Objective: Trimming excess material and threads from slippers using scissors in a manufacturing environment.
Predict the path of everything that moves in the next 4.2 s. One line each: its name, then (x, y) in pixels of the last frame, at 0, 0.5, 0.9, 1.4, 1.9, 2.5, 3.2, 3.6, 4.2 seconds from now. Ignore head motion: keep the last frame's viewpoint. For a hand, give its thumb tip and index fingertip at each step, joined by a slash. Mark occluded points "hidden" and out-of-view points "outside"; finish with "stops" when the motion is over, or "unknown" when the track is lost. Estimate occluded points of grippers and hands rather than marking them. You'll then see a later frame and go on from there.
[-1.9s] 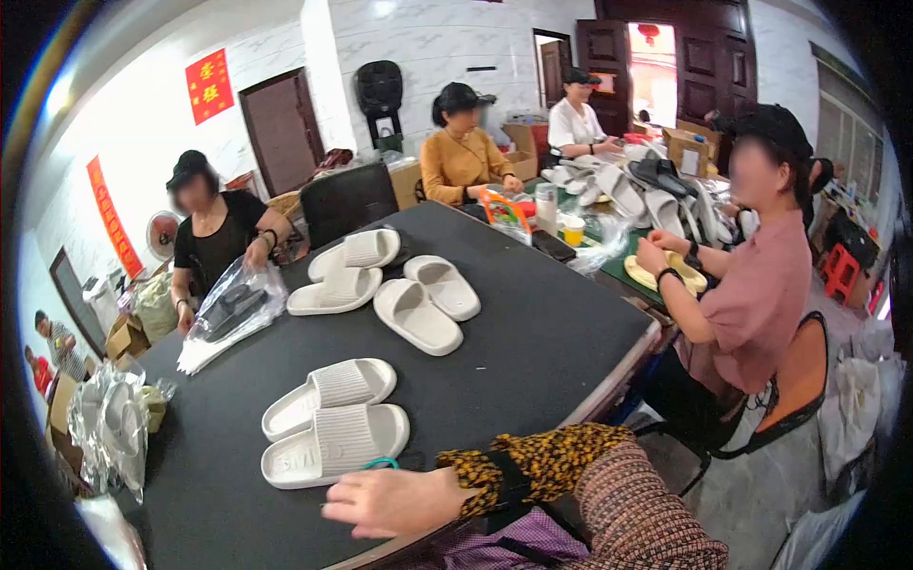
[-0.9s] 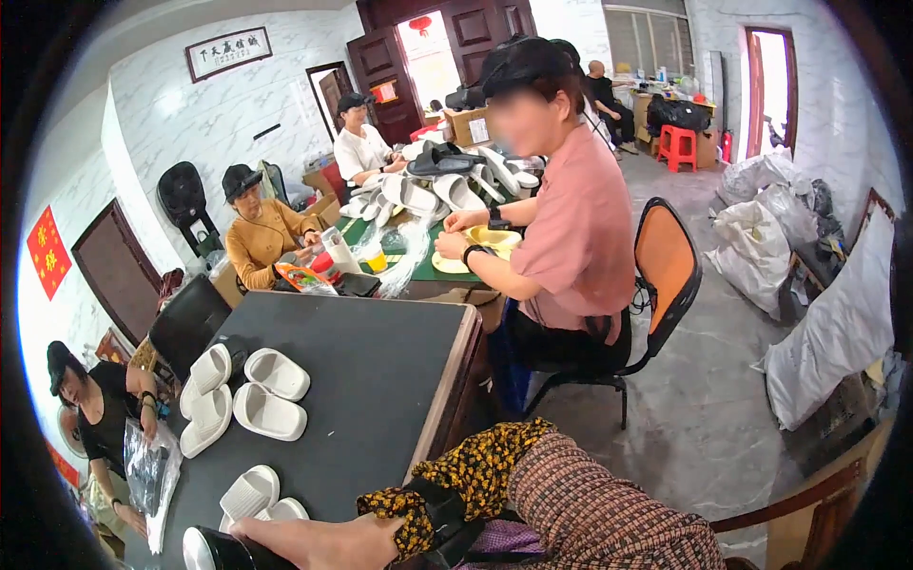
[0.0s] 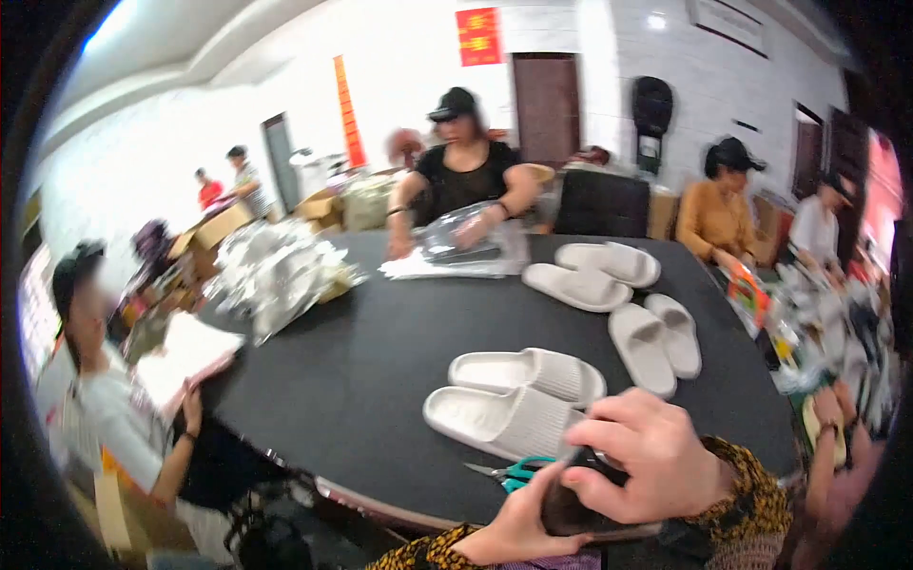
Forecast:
black thermos bottle: (571, 506) (570, 495) (578, 500) (572, 497) (560, 500) (558, 510) (497, 535) (384, 568) (384, 560)
black and steel thermos lid: (606, 470) (585, 454) (593, 458) (607, 440) (604, 450) (608, 462) (523, 503) (368, 539) (326, 551)
stack of clear plastic bags with pink strips: (183, 356) (183, 356) (183, 356) (183, 356) (183, 356) (183, 356) (183, 356) (183, 356) (344, 383)
left hand: (590, 540)/(580, 462) (589, 528)/(574, 448) (595, 537)/(591, 450) (589, 534)/(576, 451) (583, 530)/(560, 458) (584, 541)/(570, 462) (522, 559)/(506, 491) (425, 567)/(421, 531) (358, 535)/(363, 512)
right hand: (568, 480)/(574, 436) (566, 465)/(565, 427) (575, 482)/(570, 447) (597, 492)/(587, 409) (592, 497)/(584, 410) (600, 503)/(577, 433) (531, 443)/(531, 332) (424, 462)/(379, 384) (403, 427)/(389, 412)

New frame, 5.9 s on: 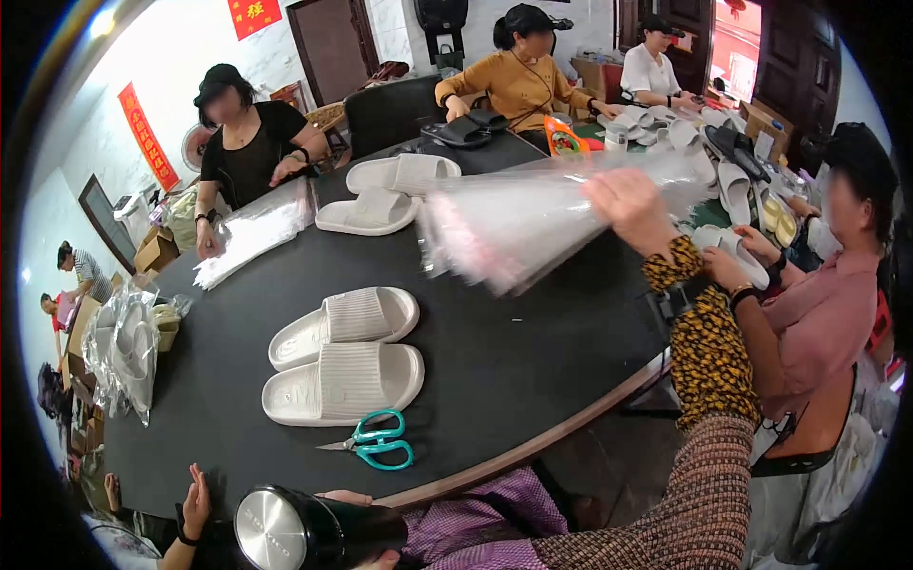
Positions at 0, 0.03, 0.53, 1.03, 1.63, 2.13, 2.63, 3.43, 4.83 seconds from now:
black thermos bottle: (354, 532) (359, 530) (383, 521) (382, 518) (374, 521) (373, 516) (376, 511) (382, 481) hidden
black and steel thermos lid: (277, 529) (281, 527) (315, 517) (319, 505) (301, 501) (299, 491) (309, 485) (375, 429) (276, 502)
stack of clear plastic bags with pink strips: (549, 217) (557, 218) (592, 265) (609, 249) (614, 241) (626, 221) (701, 164) hidden hidden
left hand: (405, 552)/(364, 511) (408, 551)/(367, 509) (421, 546)/(391, 499) (419, 539)/(381, 498) (408, 536)/(395, 512) (404, 533)/(380, 495) (402, 525)/(383, 497) (418, 505)/(362, 440) unknown
right hand: (597, 200)/(592, 188) (608, 204)/(603, 192) (640, 286)/(643, 279) (662, 267)/(662, 259) (673, 252)/(669, 243) (695, 242)/(688, 231) (734, 246)/(732, 213) (475, 384)/(439, 318) (319, 536)/(247, 519)

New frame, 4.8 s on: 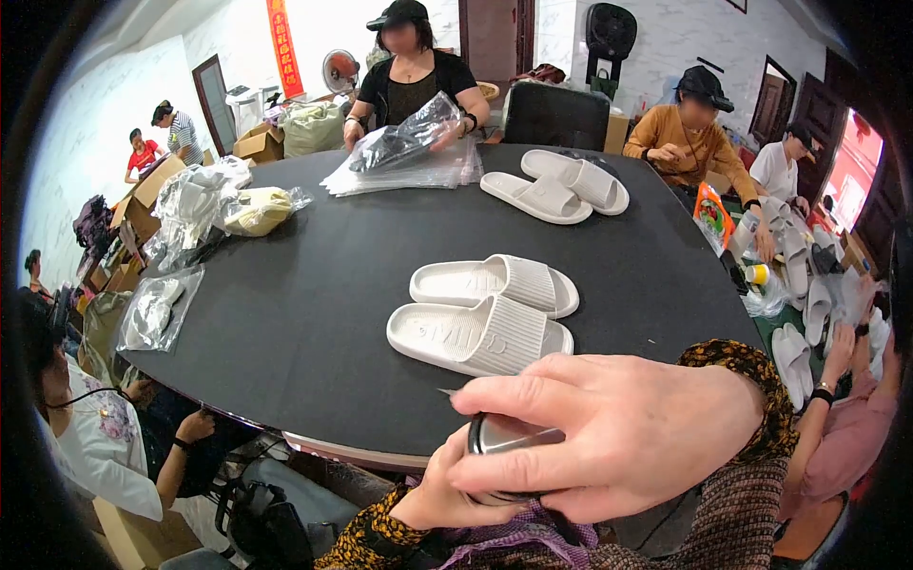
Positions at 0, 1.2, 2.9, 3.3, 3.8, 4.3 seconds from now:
black thermos bottle: hidden (514, 511) (532, 509) (533, 505) (537, 501) (531, 494)
black and steel thermos lid: (514, 442) (570, 356) (746, 450) (742, 448) (757, 440) (750, 436)
right hand: (541, 493)/(463, 462) (631, 364)/(516, 299) (843, 343)/(674, 396) (830, 339)/(687, 384) (829, 384)/(678, 388) (819, 367)/(673, 378)

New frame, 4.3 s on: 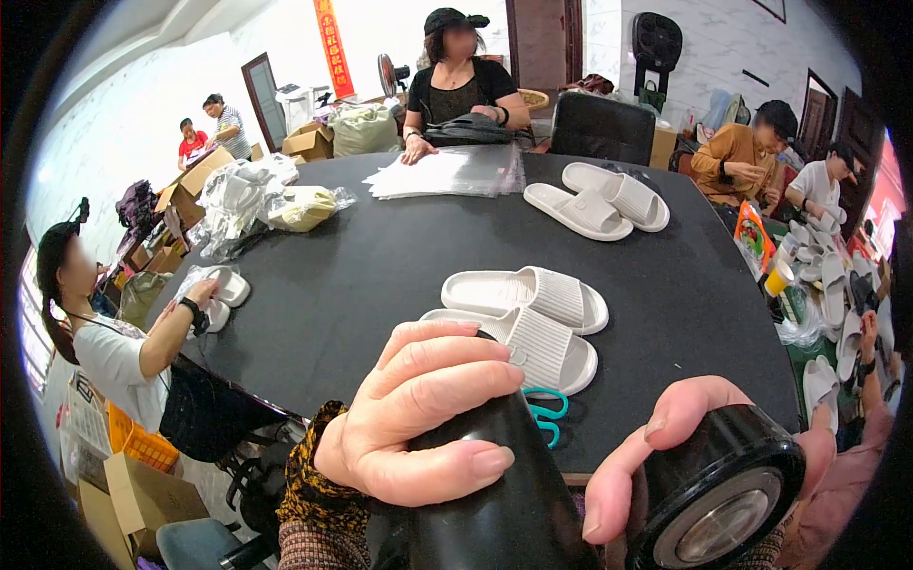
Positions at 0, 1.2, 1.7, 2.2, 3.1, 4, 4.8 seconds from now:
black thermos bottle: (492, 506) (510, 486) (527, 474) (524, 475) (534, 480) (520, 455) (515, 462)
black and steel thermos lid: (716, 494) (572, 429) (570, 421) (558, 430) (578, 459) (548, 425) (538, 444)
left hand: (498, 470)/(501, 452) (539, 520)/(544, 411) (542, 516)/(545, 420) (542, 514)/(549, 428) (534, 518)/(545, 421) (532, 499)/(526, 408) (529, 504)/(530, 408)
right hand: (813, 429)/(646, 417) (553, 503)/(513, 378) (572, 479)/(502, 421) (573, 481)/(502, 443) (581, 534)/(542, 466) (546, 491)/(502, 396) (528, 505)/(486, 420)

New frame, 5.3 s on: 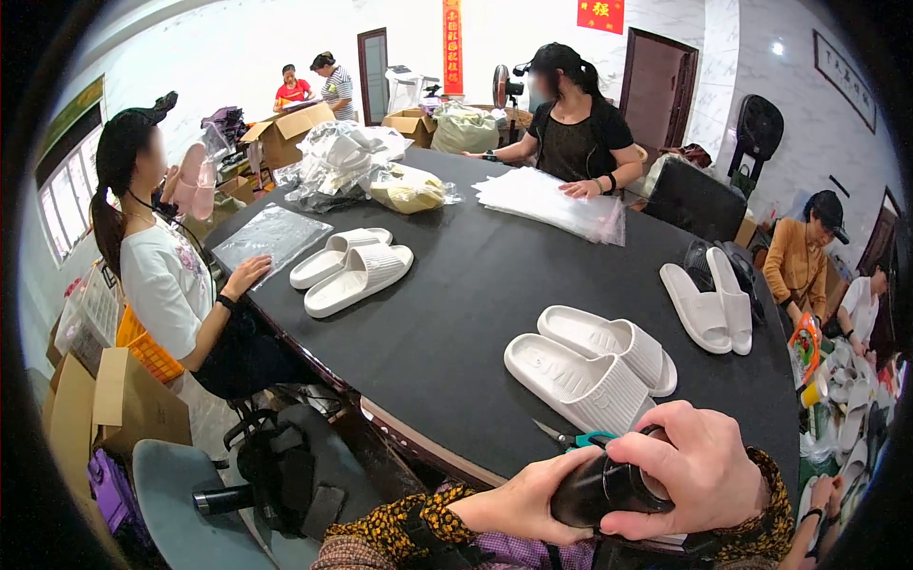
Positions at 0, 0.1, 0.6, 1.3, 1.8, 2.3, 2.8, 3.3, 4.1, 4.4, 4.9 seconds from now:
black thermos bottle: (582, 494) (581, 495) (580, 486) (589, 485) (552, 530) (387, 523) (256, 505) (251, 532) (245, 523) stops
black and steel thermos lid: (642, 475) (640, 474) (629, 469) (643, 444) (569, 499) (377, 495) (208, 489) (216, 533) (214, 525) (215, 526) (222, 524)
left hand: (585, 531)/(605, 449) (588, 529)/(603, 450) (589, 524)/(594, 441) (583, 530)/(586, 434) (564, 557)/(576, 459) (404, 530)/(393, 462) (210, 484)/(190, 473) (217, 522)/(202, 529) (213, 518)/(196, 518) (213, 520)/(196, 518) (207, 530)/(207, 536)
right hand: (599, 528)/(619, 451) (596, 522)/(620, 446) (593, 502)/(623, 431) (574, 552)/(591, 429) (534, 565)/(556, 467) (533, 551)/(520, 482) (582, 507)/(580, 466) unknown

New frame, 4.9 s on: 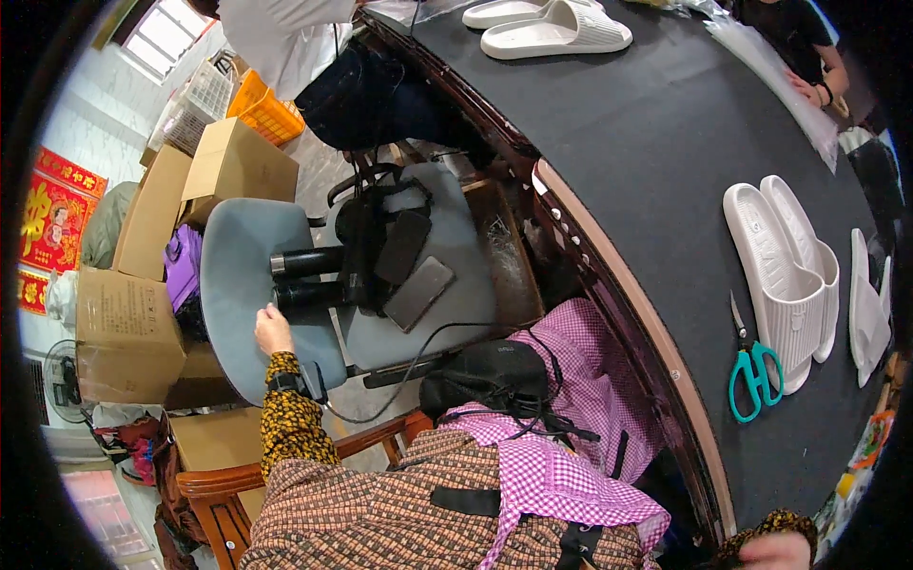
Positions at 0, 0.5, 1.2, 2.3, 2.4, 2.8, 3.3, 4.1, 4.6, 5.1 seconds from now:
teal-handled scissors: (750, 368) (750, 368) (750, 368) (739, 350) (739, 352) (833, 402) (860, 400) (778, 377) (833, 361) (850, 388)
pair of white slippers: (551, 27) (551, 27) (551, 27) (551, 27) (551, 27) (551, 27) (551, 27) (610, 128) (730, 212) (795, 281)
left hand: (270, 302)/(269, 310) (320, 316)/(305, 291) (376, 200)/(363, 211) (806, 265)/(799, 261) (803, 260)/(797, 256) (784, 238)/(782, 231) (777, 219)/(786, 201) (636, 105)/(643, 69) (765, 203)/(769, 180) (822, 281)/(830, 268)

